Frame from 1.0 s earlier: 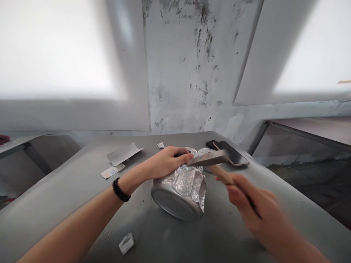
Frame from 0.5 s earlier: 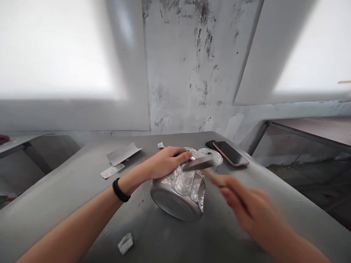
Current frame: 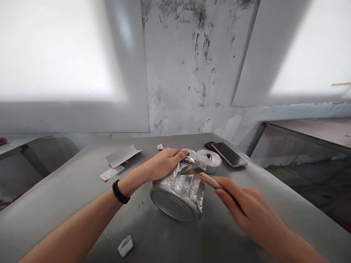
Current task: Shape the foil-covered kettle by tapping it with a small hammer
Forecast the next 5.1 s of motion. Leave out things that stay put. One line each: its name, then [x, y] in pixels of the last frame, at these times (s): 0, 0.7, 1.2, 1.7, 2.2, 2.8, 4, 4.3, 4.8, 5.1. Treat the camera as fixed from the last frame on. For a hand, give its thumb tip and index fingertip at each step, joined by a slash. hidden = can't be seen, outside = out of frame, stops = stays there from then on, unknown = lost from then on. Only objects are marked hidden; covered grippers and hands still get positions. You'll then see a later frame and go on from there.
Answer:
foil-covered metal kettle: [178, 191] [160, 182] [168, 192] [175, 195] [174, 193] [173, 193] [175, 194] [174, 194] [171, 193] [169, 187]
small wooden-handled hammer: [210, 180] [239, 167] [233, 183] [296, 211] [261, 200] [226, 193] [247, 191] [232, 197] [217, 192] [244, 173]
left hand: [191, 149]/[182, 166] [176, 159]/[164, 169] [185, 159]/[179, 169] [195, 154]/[178, 174] [196, 156]/[185, 172] [196, 164]/[187, 175] [197, 166]/[188, 176] [198, 166]/[189, 175] [197, 165]/[185, 174] [187, 158]/[174, 168]
right hand: [217, 191]/[210, 189] [234, 181]/[223, 175] [229, 189]/[220, 184] [255, 196]/[255, 205] [251, 198]/[249, 202] [232, 197]/[244, 205] [236, 192]/[249, 209] [232, 197]/[245, 211] [221, 196]/[238, 212] [241, 179]/[237, 192]

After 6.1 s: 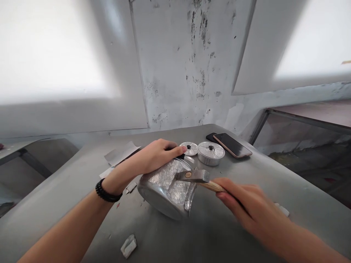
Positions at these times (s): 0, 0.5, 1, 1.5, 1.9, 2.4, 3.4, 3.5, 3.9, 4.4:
foil-covered metal kettle: [167, 186] [168, 189] [169, 189] [166, 188] [167, 189] [170, 187] [168, 190] [170, 188] [167, 189] [173, 163]
small wooden-handled hammer: [211, 186] [218, 183] [237, 177] [209, 184] [215, 186] [246, 182] [224, 176] [226, 177] [212, 186] [247, 161]
left hand: [186, 153]/[175, 163] [187, 154]/[175, 165] [190, 150]/[175, 166] [187, 146]/[176, 163] [188, 146]/[176, 164] [188, 147]/[173, 165] [187, 146]/[172, 164] [188, 146]/[173, 164] [189, 145]/[172, 164] [179, 132]/[164, 151]
right hand: [221, 191]/[217, 196] [225, 191]/[218, 192] [237, 184]/[226, 186] [217, 194]/[218, 204] [224, 194]/[219, 202] [236, 195]/[226, 198] [228, 186]/[225, 198] [226, 188]/[227, 201] [222, 194]/[232, 207] [245, 172]/[237, 178]

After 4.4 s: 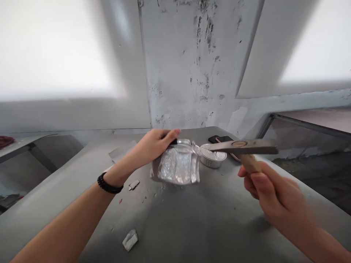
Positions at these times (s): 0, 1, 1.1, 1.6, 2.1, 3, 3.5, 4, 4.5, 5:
foil-covered metal kettle: [175, 162] [167, 167] [167, 169] [170, 172] [168, 170] [173, 186] [174, 181] [174, 170] [173, 171] [171, 178]
small wooden-handled hammer: [250, 163] [228, 172] [228, 171] [230, 170] [228, 170] [230, 167] [228, 167] [207, 178] [203, 187] [202, 189]
left hand: [183, 132]/[168, 150] [176, 136]/[161, 150] [177, 147]/[164, 153] [178, 163]/[168, 161] [170, 168]/[158, 168] [179, 155]/[181, 157] [172, 160]/[173, 159] [175, 153]/[176, 151] [189, 174]/[188, 152] [185, 171]/[187, 150]
right hand: [247, 173]/[238, 180] [231, 181]/[225, 183] [233, 180]/[226, 181] [233, 178]/[228, 184] [231, 179]/[227, 183] [233, 177]/[228, 180] [232, 178]/[228, 181] [219, 191]/[213, 186] [217, 201]/[208, 197] [216, 203]/[207, 199]

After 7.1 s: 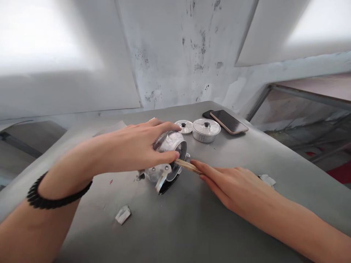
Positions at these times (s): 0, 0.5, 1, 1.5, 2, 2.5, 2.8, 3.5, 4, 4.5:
small wooden-handled hammer: [189, 167] [187, 164] [186, 164] [191, 157] [188, 163] [190, 161] [187, 164] [186, 164] [188, 162] [189, 161]
left hand: [178, 154]/[180, 129] [174, 149]/[177, 123] stops
right hand: [208, 177]/[192, 165] [204, 177]/[189, 161] [203, 176]/[192, 160] [205, 171]/[193, 153] [203, 175]/[192, 161] [203, 173]/[193, 156] [205, 175]/[191, 158] [206, 175]/[191, 158] [205, 174]/[194, 160] [202, 173]/[192, 156]

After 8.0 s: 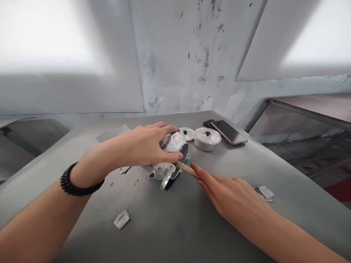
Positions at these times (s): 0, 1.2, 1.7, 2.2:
foil-covered metal kettle: [165, 157] [161, 151] [151, 129] [166, 135]
small wooden-handled hammer: [189, 170] [194, 167] [190, 180] [207, 179]
left hand: [184, 155]/[181, 132] [177, 154]/[177, 130] [152, 137]/[159, 88] [160, 144]/[175, 84]
right hand: [204, 183]/[193, 165] [203, 175]/[193, 172] [199, 188]/[193, 189] [201, 182]/[201, 189]

